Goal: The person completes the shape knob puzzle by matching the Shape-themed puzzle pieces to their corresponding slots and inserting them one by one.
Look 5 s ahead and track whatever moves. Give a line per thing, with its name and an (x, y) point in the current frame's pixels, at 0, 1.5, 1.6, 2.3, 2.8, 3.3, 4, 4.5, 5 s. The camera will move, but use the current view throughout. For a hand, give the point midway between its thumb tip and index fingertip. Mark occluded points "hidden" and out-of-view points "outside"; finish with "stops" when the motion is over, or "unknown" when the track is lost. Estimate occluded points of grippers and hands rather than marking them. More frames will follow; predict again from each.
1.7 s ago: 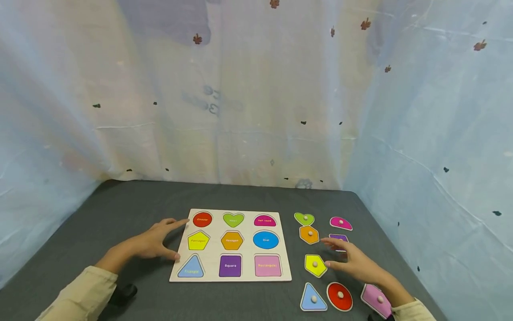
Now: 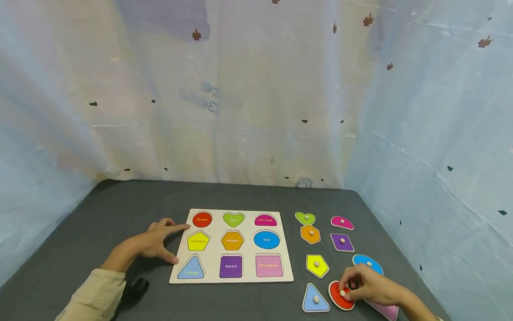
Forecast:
red circle puzzle piece: (341, 295) (303, 248) (299, 243) (267, 227) (251, 221) (241, 219) (220, 220) (210, 220) (201, 219)
right hand: (341, 297) (301, 249) (298, 246) (265, 228) (248, 223) (237, 219) (218, 221) (207, 219) (199, 220)

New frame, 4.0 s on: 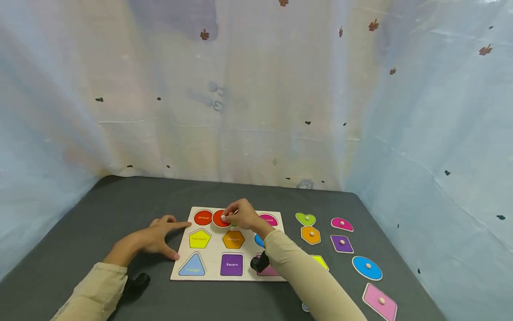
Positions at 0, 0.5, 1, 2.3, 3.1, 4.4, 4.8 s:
red circle puzzle piece: (222, 218) (211, 218) (203, 217) stops
right hand: (220, 219) (208, 217) (200, 218) (200, 220) (214, 206) (285, 200) (296, 208)

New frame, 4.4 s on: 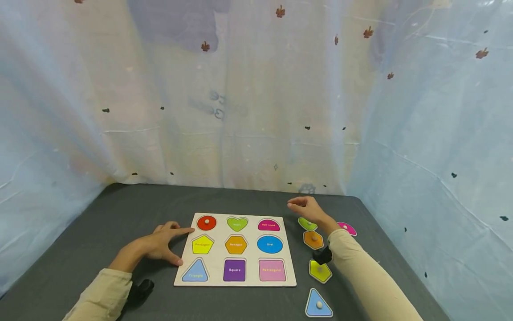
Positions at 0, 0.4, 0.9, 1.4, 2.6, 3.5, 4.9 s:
green heart puzzle piece: (308, 224) (308, 224) (308, 224) (308, 224) (305, 212) (283, 210) (252, 217)
right hand: (286, 204) (297, 212) (307, 222) (307, 224) (304, 213) (283, 210) (251, 216)

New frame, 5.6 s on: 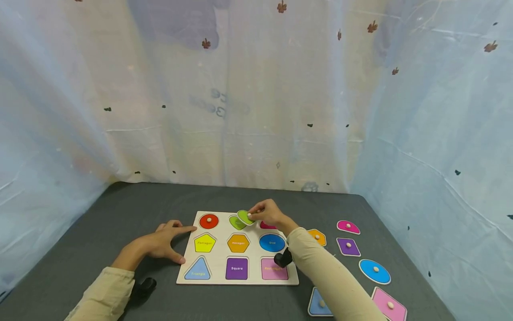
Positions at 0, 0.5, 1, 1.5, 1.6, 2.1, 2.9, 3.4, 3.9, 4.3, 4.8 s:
right hand: (245, 217) (239, 218) (237, 220) (236, 222) (236, 222) (236, 222) (236, 222) (246, 213) (269, 212) (284, 214) (298, 216)

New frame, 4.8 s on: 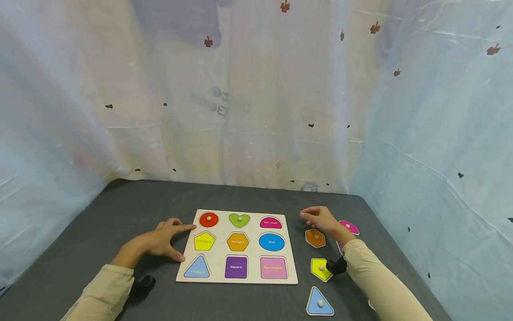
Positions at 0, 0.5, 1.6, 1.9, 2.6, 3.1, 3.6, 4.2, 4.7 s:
magenta semicircle puzzle piece: (350, 227) (350, 227) (350, 227) (347, 227) (347, 228) (342, 222) (334, 219) (323, 218) (311, 218)
right hand: (298, 215) (316, 214) (343, 223) (343, 226) (346, 228) (341, 222) (332, 220) (321, 218) (309, 218)

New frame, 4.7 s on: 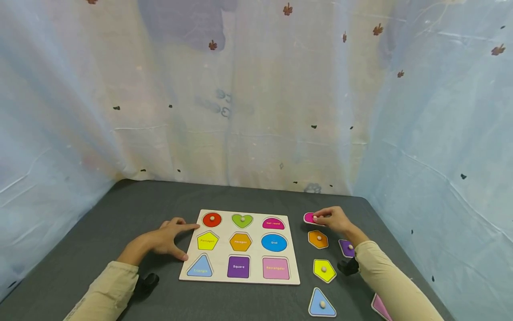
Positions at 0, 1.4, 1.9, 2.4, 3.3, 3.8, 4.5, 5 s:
magenta semicircle puzzle piece: (313, 218) (275, 220) stops
right hand: (311, 219) (274, 221) (269, 221) (269, 223) (275, 216) (280, 220) (294, 231) (306, 244)

